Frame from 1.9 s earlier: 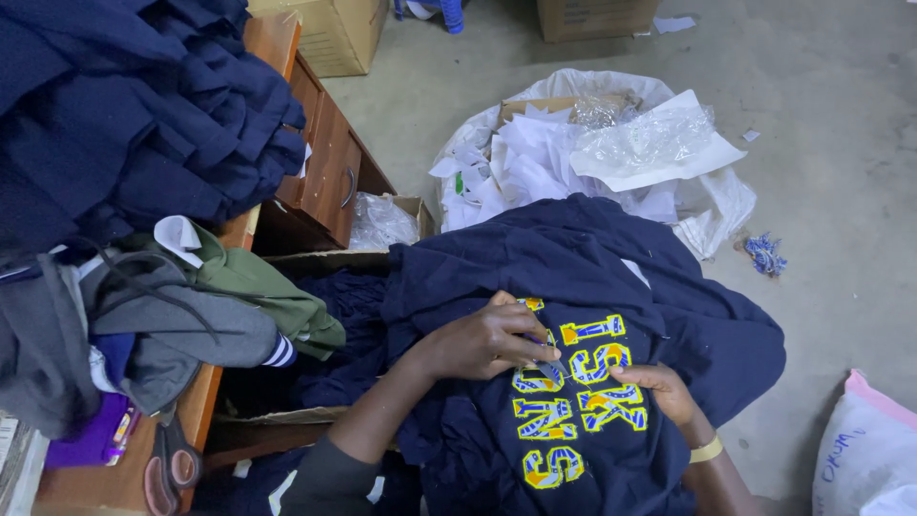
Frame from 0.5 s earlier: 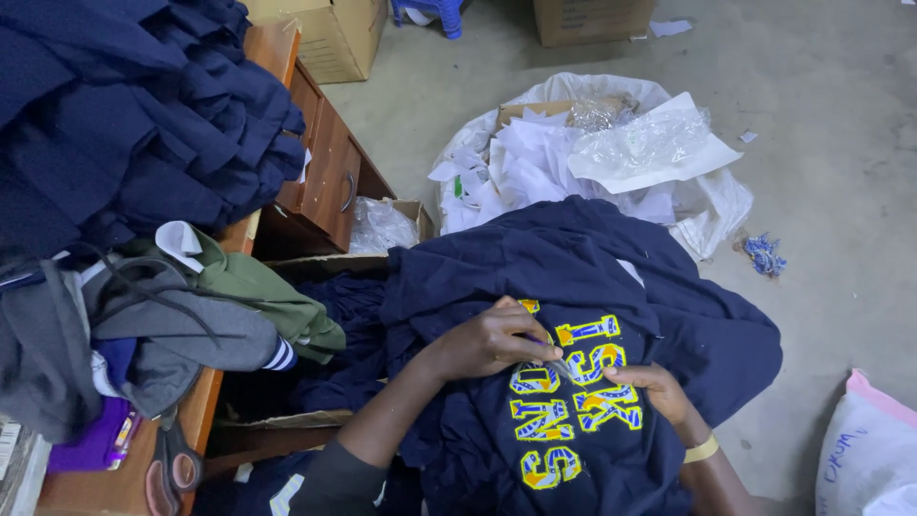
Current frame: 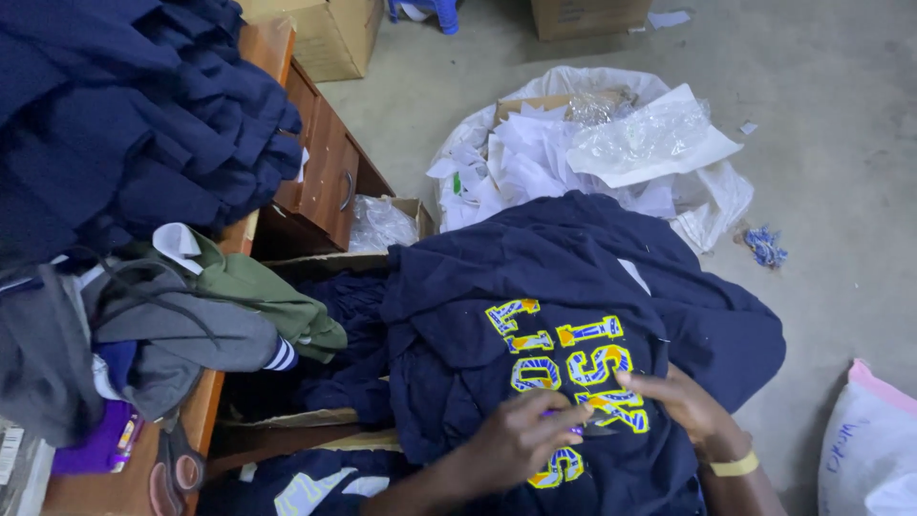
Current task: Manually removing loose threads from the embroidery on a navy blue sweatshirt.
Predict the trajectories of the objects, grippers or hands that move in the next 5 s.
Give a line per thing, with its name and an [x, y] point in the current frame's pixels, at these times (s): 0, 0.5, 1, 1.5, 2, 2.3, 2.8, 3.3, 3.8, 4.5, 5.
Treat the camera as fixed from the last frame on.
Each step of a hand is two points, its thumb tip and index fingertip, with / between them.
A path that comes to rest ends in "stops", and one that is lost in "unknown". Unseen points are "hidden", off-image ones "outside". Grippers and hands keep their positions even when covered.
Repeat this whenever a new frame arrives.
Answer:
small purple thread snips: [579, 421] [554, 400] [562, 410] [571, 411] [564, 408] [565, 412] [554, 407] [552, 411] [556, 413] [566, 442] [569, 431]
left hand: [573, 429]/[587, 404] [552, 414]/[559, 392] [554, 421]/[562, 400] [567, 423]/[577, 404] [558, 419]/[565, 396] [557, 422]/[566, 403] [544, 408]/[554, 392] [554, 422]/[552, 392] [555, 417]/[558, 399] [564, 449]/[565, 427] [568, 436]/[569, 424]
right hand: [615, 376]/[590, 357] [618, 371]/[600, 355] [629, 393]/[614, 373] [621, 374]/[604, 359] [628, 393]/[612, 373] [629, 395]/[614, 373] [628, 406]/[617, 381] [627, 396]/[602, 381] [629, 406]/[611, 383] [648, 414]/[620, 388] [655, 412]/[620, 387]

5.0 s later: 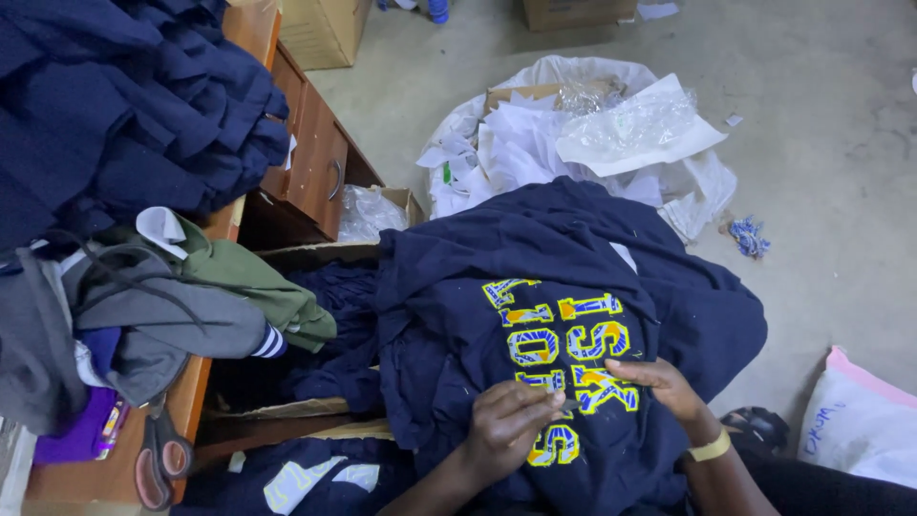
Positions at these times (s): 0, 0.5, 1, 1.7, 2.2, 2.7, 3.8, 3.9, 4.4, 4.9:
small purple thread snips: [560, 407] [572, 423] [575, 430] [609, 422] [628, 404] [622, 389] [585, 371] [580, 361] [576, 352] [577, 362]
left hand: [560, 413]/[561, 400] [573, 433]/[566, 405] [579, 440]/[570, 419] [609, 433]/[608, 408] [629, 414]/[628, 390] [621, 401]/[619, 382] [591, 381]/[586, 357] [577, 367]/[580, 346] [571, 353]/[581, 337] [575, 372]/[576, 346]
right hand: [644, 391]/[610, 369] [621, 366]/[601, 343] [618, 360]/[592, 366] [648, 359]/[625, 341] [654, 359]/[626, 344] [650, 364]/[624, 348] [663, 355]/[652, 339] [662, 352]/[644, 336] [661, 350]/[637, 336] [657, 386]/[654, 363]

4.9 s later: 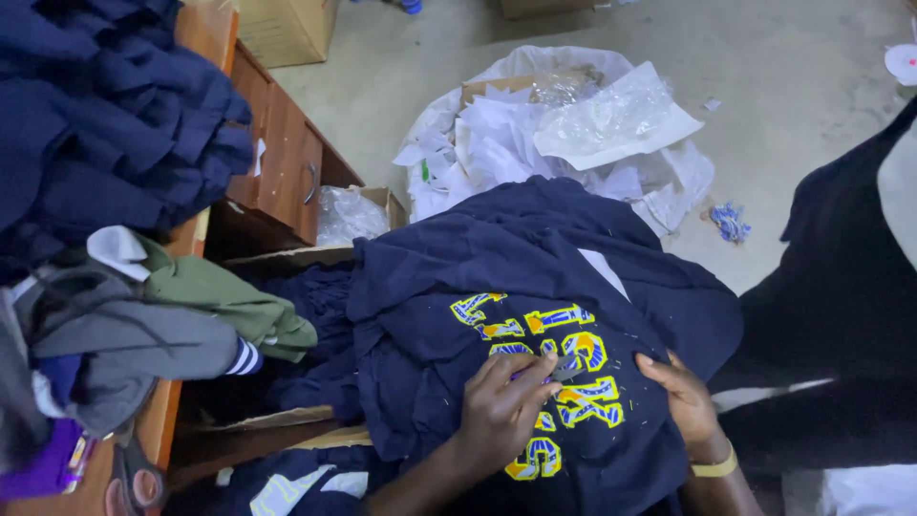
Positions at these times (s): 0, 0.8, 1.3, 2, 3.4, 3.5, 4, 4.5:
navy sweatshirt with ISK LIONS embroidery: [559, 318] [555, 317] [558, 320] [528, 295] [559, 308] [564, 319] [576, 312] [578, 317]
small purple thread snips: [556, 373] [541, 340] [534, 329] [422, 282] [501, 256] [507, 254] [429, 271] [488, 322]
left hand: [555, 382]/[553, 357] [542, 338]/[541, 319] [538, 331]/[535, 315] [425, 294]/[425, 269] [521, 263]/[540, 232] [513, 245]/[525, 223] [446, 269]/[441, 240] [490, 333]/[484, 303]
right hand: [641, 385]/[638, 362] [612, 311]/[610, 302] [606, 319]/[594, 306] [531, 275]/[521, 259] [571, 326]/[555, 334] [574, 330]/[555, 339] [583, 311]/[545, 327] [589, 308]/[551, 327]

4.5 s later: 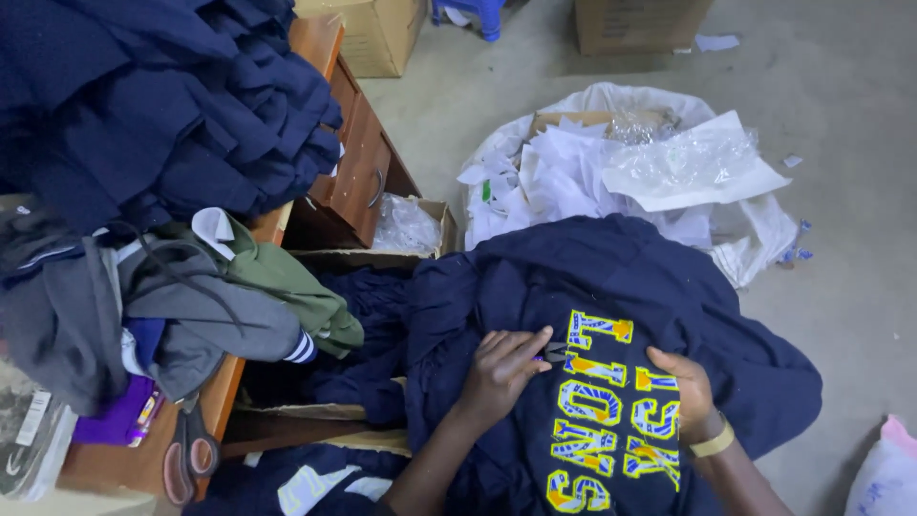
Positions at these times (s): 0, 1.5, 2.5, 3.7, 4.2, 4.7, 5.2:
small purple thread snips: [549, 351] [555, 351] [568, 345] [587, 341] [608, 350] [613, 340] [578, 372]
left hand: [549, 362]/[549, 331] [549, 349]/[552, 334] [565, 350]/[567, 333] [581, 349]/[586, 328] [602, 362]/[604, 331] [602, 350]/[607, 328] [575, 384]/[579, 361]
right hand: [649, 352]/[605, 365] [648, 361]/[602, 369] [641, 370]/[600, 380] [640, 362]/[617, 367] [638, 363]/[620, 355] [647, 379]/[632, 353] [652, 379]/[619, 375]

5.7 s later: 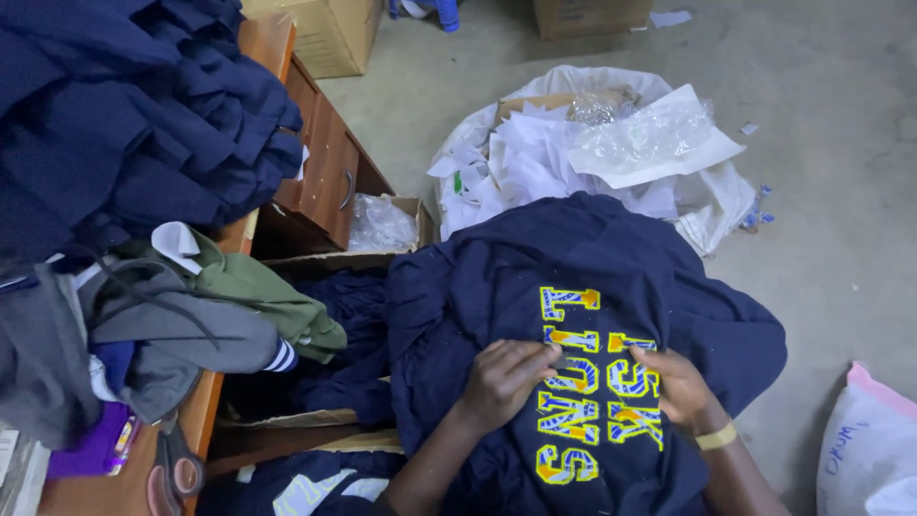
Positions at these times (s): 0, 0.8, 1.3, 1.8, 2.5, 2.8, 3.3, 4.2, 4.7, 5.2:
navy sweatshirt with ISK LIONS embroidery: [606, 330] [608, 329] [604, 331] [607, 331] [601, 337] [625, 317] [616, 326] [613, 321] [614, 307] [633, 314]
small purple thread snips: [556, 361] [573, 398] [563, 401] [567, 402] [552, 378] [587, 442] [562, 423] [572, 408] [517, 381] [552, 398]
left hand: [553, 366]/[556, 348] [569, 406]/[574, 386] [567, 414]/[566, 388] [570, 412]/[564, 386] [558, 384]/[549, 358] [585, 456]/[592, 430] [565, 433]/[567, 407] [569, 419]/[574, 399] [557, 385]/[528, 340] [554, 403]/[563, 366]
right hand: [633, 360]/[600, 354] [634, 374]/[615, 364] [635, 389]/[625, 367] [636, 386]/[624, 369] [598, 434]/[578, 387] [655, 409]/[647, 388] [630, 391]/[610, 376] [630, 417]/[612, 384] [625, 377]/[607, 339] [647, 378]/[619, 360]

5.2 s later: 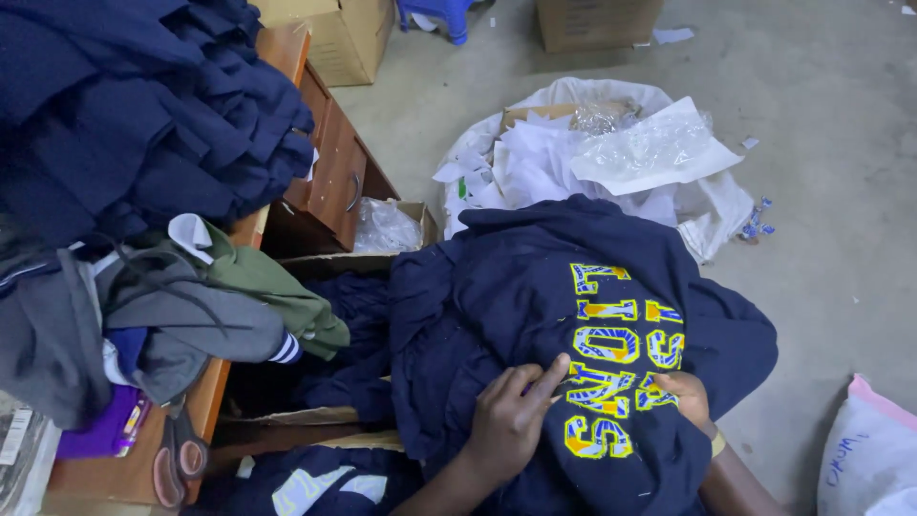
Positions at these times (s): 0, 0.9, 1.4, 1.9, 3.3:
navy sweatshirt with ISK LIONS embroidery: [630, 312] [569, 301] [576, 296] [560, 302] [575, 316]
small purple thread snips: [550, 390] [494, 378] [522, 374] [518, 377] [551, 432]
left hand: [552, 395]/[561, 358] [521, 354]/[510, 370] [538, 342]/[524, 353] [522, 339]/[512, 352] [553, 441]/[547, 400]
right hand: [645, 377]/[618, 360] [666, 349]/[644, 302] [614, 386]/[589, 365] [622, 364]/[591, 342] [601, 425]/[588, 374]

